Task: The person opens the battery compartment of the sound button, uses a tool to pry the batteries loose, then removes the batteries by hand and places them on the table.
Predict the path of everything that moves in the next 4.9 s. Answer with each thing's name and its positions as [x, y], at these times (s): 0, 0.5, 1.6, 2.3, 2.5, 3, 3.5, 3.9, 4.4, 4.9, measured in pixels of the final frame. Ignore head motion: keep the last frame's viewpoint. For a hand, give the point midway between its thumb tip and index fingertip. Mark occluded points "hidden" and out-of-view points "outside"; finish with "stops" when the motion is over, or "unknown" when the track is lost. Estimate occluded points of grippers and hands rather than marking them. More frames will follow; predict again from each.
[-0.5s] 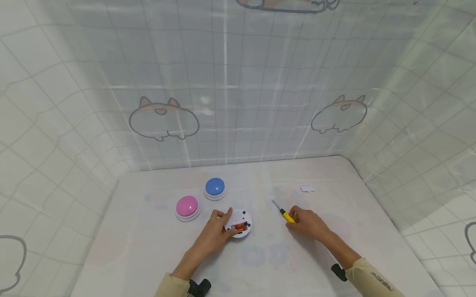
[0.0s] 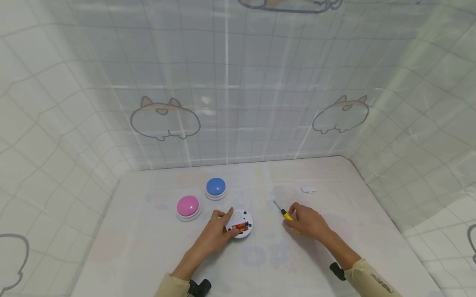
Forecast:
red and black battery: [241, 225] [241, 225] [274, 207] [320, 196] [325, 197] [329, 196] stops
right hand: [282, 221] [249, 223] [273, 208] [320, 197] [325, 196] [330, 198] [321, 196] [294, 201] [262, 217] [240, 232]

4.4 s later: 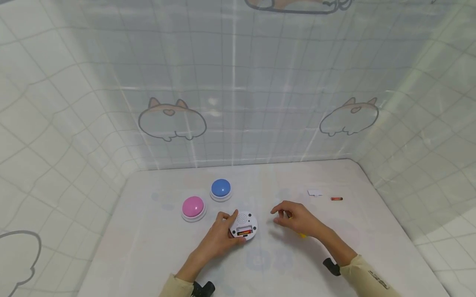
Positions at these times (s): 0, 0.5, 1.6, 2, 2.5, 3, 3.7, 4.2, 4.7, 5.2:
white round sound button: [243, 226] [243, 226] [244, 227] [241, 228] [221, 233] [197, 237] [174, 242] stops
red and black battery: [245, 233] [245, 233] [245, 233] [261, 224] [312, 205] [331, 208] [340, 208] stops
left hand: [235, 227] [235, 227] [237, 229] [232, 231] [213, 237] [188, 241] [165, 247] [162, 247] [154, 222] [164, 216]
right hand: [268, 220] [245, 234] [241, 236] [259, 226] [311, 209] [331, 210] [341, 210] [337, 209] [289, 195] [215, 208]

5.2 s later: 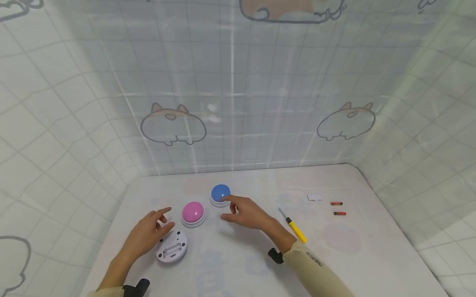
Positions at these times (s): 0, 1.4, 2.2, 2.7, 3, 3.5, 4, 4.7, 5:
pink sound button with white base: [193, 214] [193, 212] [206, 207] [232, 211] [242, 210] [246, 210] [244, 215] [248, 223] [249, 227]
left hand: [164, 219] [176, 217] [192, 210] [218, 213] [227, 211] [228, 211] [227, 209] [234, 215] [233, 221]
right hand: [214, 211] [193, 216] [206, 213] [232, 216] [243, 214] [248, 216] stops

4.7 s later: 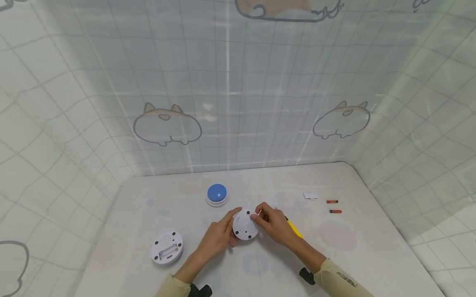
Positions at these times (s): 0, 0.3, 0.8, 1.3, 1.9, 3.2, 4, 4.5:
left hand: [231, 216] [231, 222] [230, 230] [232, 234] [236, 232] [231, 231] [236, 230] [236, 229]
right hand: [247, 218] [245, 219] [242, 220] [237, 220] [237, 222] [237, 232] [236, 237] [235, 238]

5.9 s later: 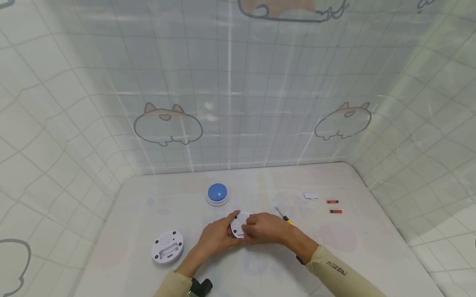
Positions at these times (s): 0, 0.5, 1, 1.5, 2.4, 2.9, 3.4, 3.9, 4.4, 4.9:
white battery cover: [243, 231] [245, 231] [245, 231] [262, 227] [314, 213] [315, 212] stops
right hand: [239, 239] [239, 239] [239, 241] [252, 231] [304, 216] [309, 216] [310, 215] [310, 215] [300, 217] [287, 226]

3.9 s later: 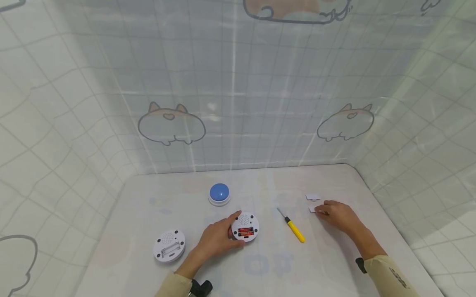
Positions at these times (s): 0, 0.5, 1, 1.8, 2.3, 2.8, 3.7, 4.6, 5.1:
yellow-handled screwdriver: [292, 224] [292, 224] [292, 224] [291, 225] [291, 224] [291, 225] [288, 221] [282, 228] [277, 226]
right hand: [312, 216] [302, 218] [288, 227] [286, 233] [288, 232] [288, 230] [282, 226] [274, 232] [271, 231]

